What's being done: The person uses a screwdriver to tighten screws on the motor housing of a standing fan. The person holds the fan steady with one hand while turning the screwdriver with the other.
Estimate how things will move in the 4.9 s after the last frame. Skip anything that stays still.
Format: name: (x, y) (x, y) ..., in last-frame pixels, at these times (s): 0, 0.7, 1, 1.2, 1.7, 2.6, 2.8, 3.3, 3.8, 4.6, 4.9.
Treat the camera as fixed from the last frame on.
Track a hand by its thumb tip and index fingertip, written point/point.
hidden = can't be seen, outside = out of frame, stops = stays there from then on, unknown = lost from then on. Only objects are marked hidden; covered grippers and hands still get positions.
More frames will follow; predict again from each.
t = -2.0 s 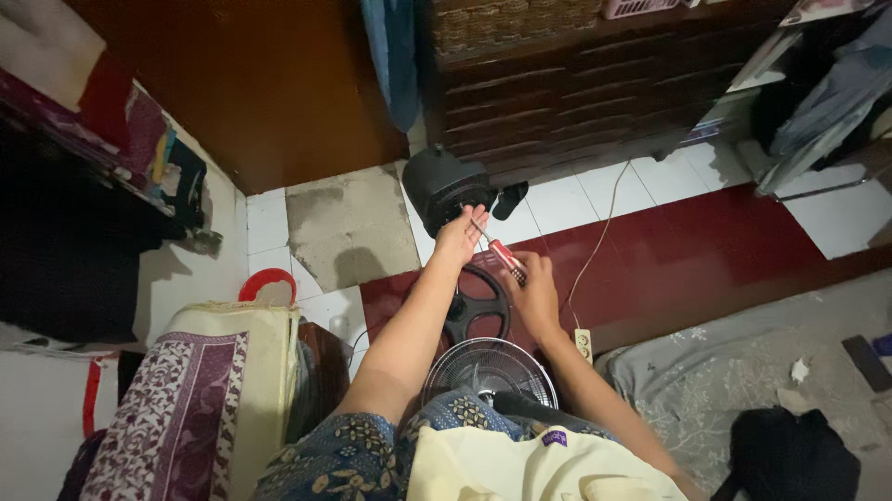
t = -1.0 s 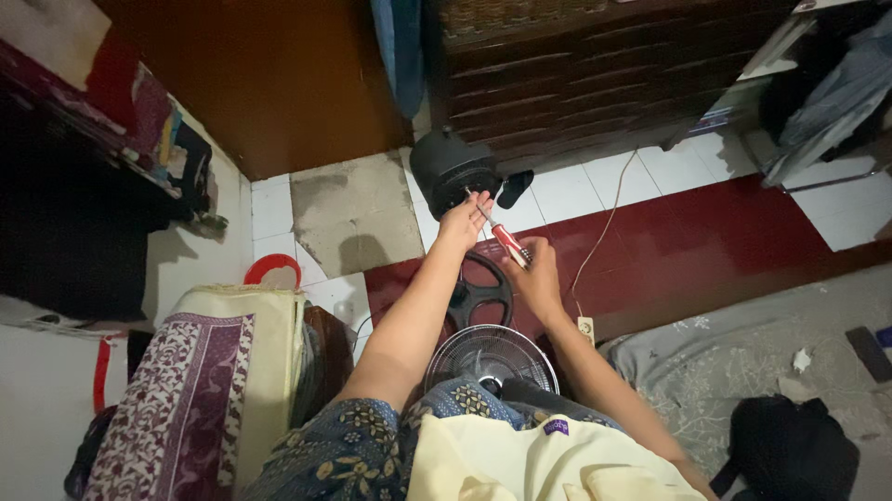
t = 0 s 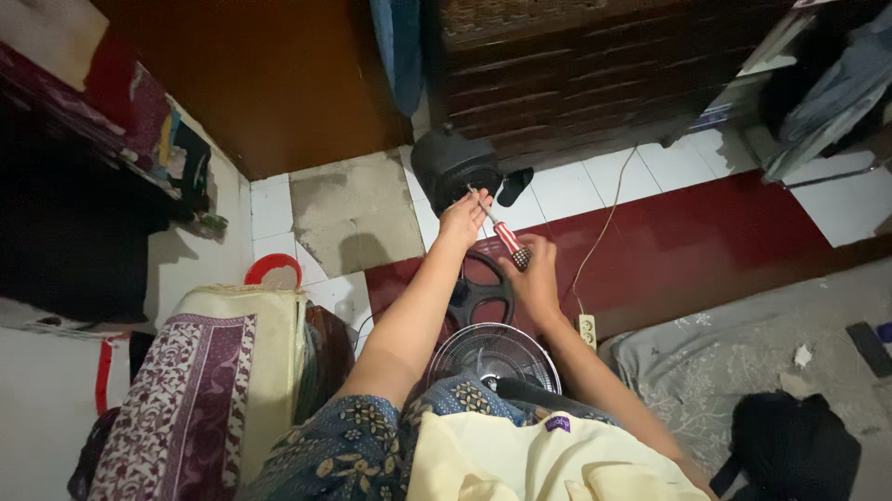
screwdriver with red and white handle: (502, 230) (500, 224) (504, 226) (506, 224) (503, 230) (486, 236) (488, 233) (490, 235) (490, 236) (487, 246) (488, 249)
black standing fan with motor housing: (454, 168) (453, 166) (456, 164) (454, 165) (453, 166) (441, 169) (439, 171) (441, 172) (448, 181) (452, 174) (445, 184)
left hand: (475, 192)/(478, 189) (471, 190)/(477, 186) (473, 190)/(479, 186) (475, 190)/(479, 186) (471, 188)/(474, 185) (456, 199)/(462, 195) (455, 196)/(461, 193) (456, 196)/(462, 193) (411, 163)/(410, 167) (459, 181)/(444, 160) (462, 185)/(439, 175)
right hand: (502, 251)/(523, 236) (513, 242)/(513, 241) (524, 235)/(532, 238) (519, 252)/(533, 236) (507, 254)/(532, 237) (509, 243)/(496, 256) (493, 255)/(509, 241) (493, 258)/(508, 239) (494, 262)/(503, 235) (506, 253)/(496, 267) (492, 271)/(505, 258)

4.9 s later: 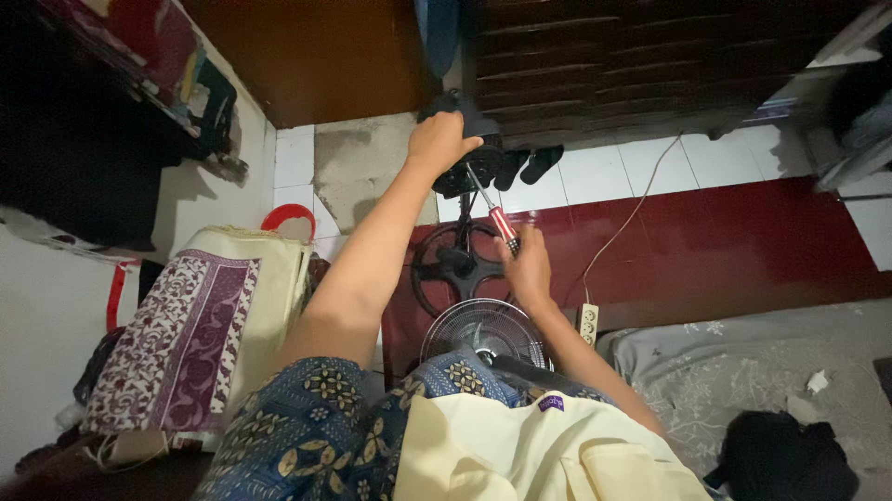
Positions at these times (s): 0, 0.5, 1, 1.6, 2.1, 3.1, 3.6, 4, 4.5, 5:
black standing fan with motor housing: (461, 142) (464, 144) (465, 145) (463, 145) (467, 147) (475, 144) stops
left hand: (478, 144)/(457, 132) (484, 145)/(460, 136) (486, 144)/(462, 135) (486, 145)/(463, 138) (490, 145)/(465, 137) (472, 154)/(467, 128) (469, 147)/(469, 126) (471, 142)/(473, 128) (476, 139)/(475, 124) (476, 136)/(474, 120)
right hand: (497, 237)/(513, 225) (509, 229)/(493, 236) (509, 231)/(519, 230) (509, 234)/(520, 234) (521, 222)/(509, 235) (507, 219)/(505, 228) (508, 221)/(521, 222) (511, 214)/(499, 223) (503, 215)/(497, 231) (501, 217)/(512, 222)

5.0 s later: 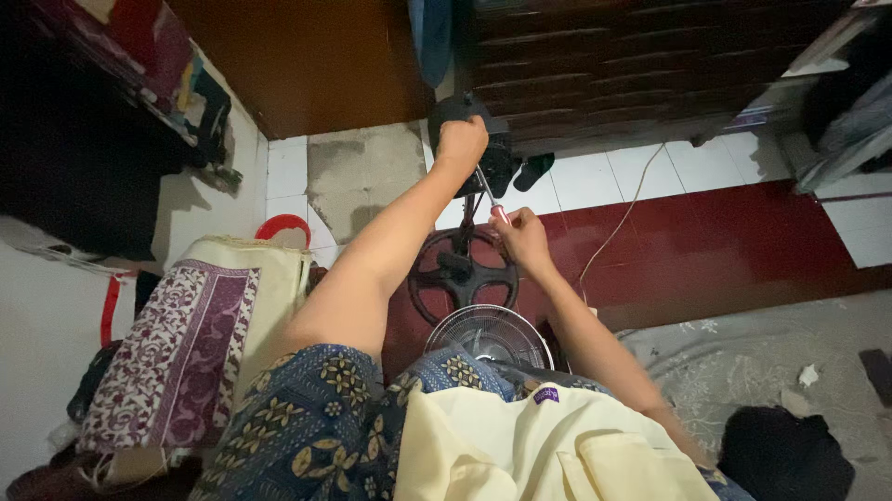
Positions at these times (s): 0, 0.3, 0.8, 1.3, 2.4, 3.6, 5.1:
left hand: (468, 140)/(466, 123) (469, 144)/(469, 124) (470, 138)/(471, 123) (466, 137)/(466, 123) (475, 133)/(471, 118) (467, 90)/(443, 103) (479, 107)/(455, 99)
right hand: (494, 216)/(504, 221) (496, 214)/(487, 232) (499, 214)/(496, 216) (508, 219)/(513, 215) (514, 214)/(501, 223) (501, 215)/(501, 212) (513, 225)/(501, 237)

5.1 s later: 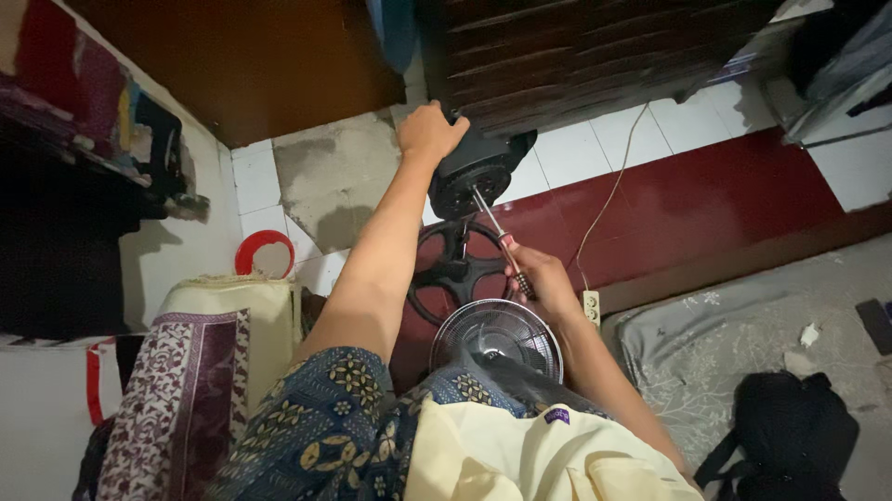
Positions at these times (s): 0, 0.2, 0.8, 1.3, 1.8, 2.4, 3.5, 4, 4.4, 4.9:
left hand: (465, 121)/(437, 113) (465, 122)/(437, 111) (465, 118)/(438, 108) (466, 122)/(438, 108) (464, 118)/(435, 111) (457, 117)/(429, 115) (456, 119)/(431, 115) (457, 121)/(432, 115) (462, 123)/(431, 115) (482, 166)/(458, 141)
right hand: (515, 246)/(504, 258) (520, 242)/(497, 252) (509, 244)/(518, 243) (513, 241)/(490, 254) (510, 245)/(521, 244) (507, 233)/(503, 243) (506, 240)/(518, 238) (510, 229)/(492, 249) (511, 230)/(496, 248) (519, 231)/(508, 249)

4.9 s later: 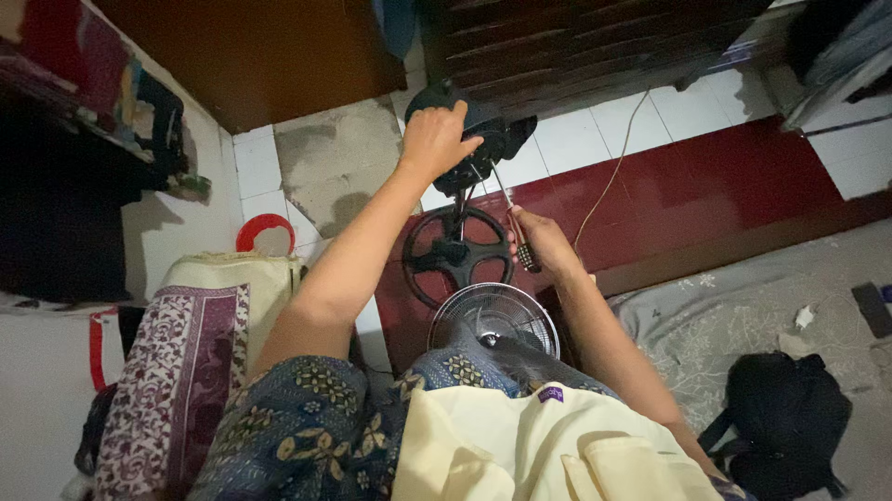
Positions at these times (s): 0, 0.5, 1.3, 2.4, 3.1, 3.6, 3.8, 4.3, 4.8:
screwdriver with red and white handle: (514, 217) (514, 244) (503, 205) (540, 160) (536, 168) (532, 173) (533, 174) (537, 180) (536, 265)
black standing fan with motor housing: (457, 136) (447, 136) (431, 125) (496, 136) (493, 143) (490, 148) (492, 149) (490, 142) (470, 141)
left hand: (480, 141)/(457, 117) (437, 147)/(428, 143) (454, 186)/(459, 160) (504, 167)/(487, 150) (513, 164)/(501, 137) (508, 167)/(496, 140) (504, 177)/(491, 142) (504, 173)/(490, 147) (483, 159)/(463, 130)
right hand: (517, 207)/(506, 225) (515, 240)/(507, 254) (482, 209)/(489, 220) (517, 168)/(526, 168) (515, 176)/(520, 179) (509, 178)/(517, 178) (510, 181)/(517, 181) (514, 187)/(519, 184) (531, 258)/(527, 252)

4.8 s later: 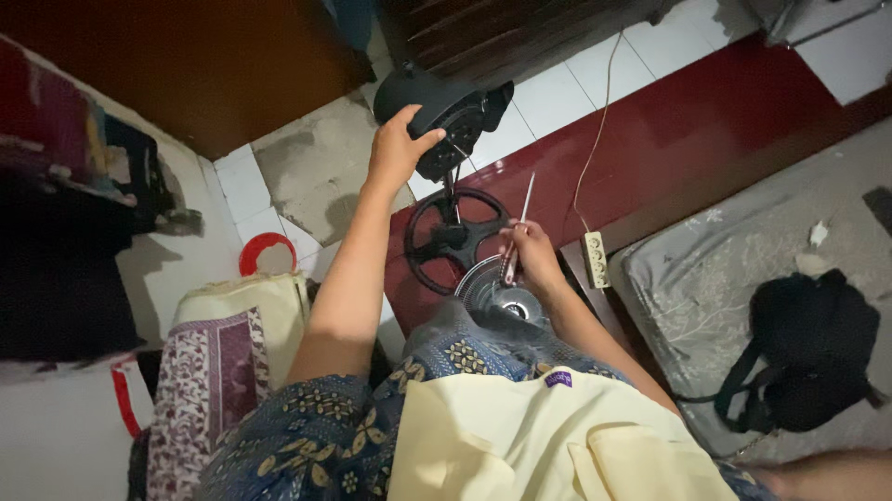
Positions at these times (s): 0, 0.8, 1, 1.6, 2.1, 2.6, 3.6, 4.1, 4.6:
screwdriver with red and white handle: (520, 231) (548, 197) (525, 178) (497, 186) (485, 205) (484, 212) (489, 211) (503, 235) (509, 228)
black standing fan with motor housing: (428, 118) (426, 124) (430, 126) (424, 114) (407, 115) (405, 119) (410, 116) (415, 106) (415, 106)
left hand: (443, 134)/(419, 108) (429, 140)/(404, 112) (434, 138)/(407, 116) (401, 167)/(403, 151) (435, 157)/(430, 140) (434, 152)/(435, 136) (447, 152)/(451, 136) (469, 160)/(474, 146) (459, 164)/(468, 153)
right hand: (513, 225)/(509, 219) (551, 203)/(559, 201) (522, 189)/(537, 183) (485, 187)/(488, 190) (479, 216)/(489, 213) (479, 225)/(490, 217) (481, 219)/(496, 196) (484, 207)/(483, 172) (484, 199)/(474, 172)

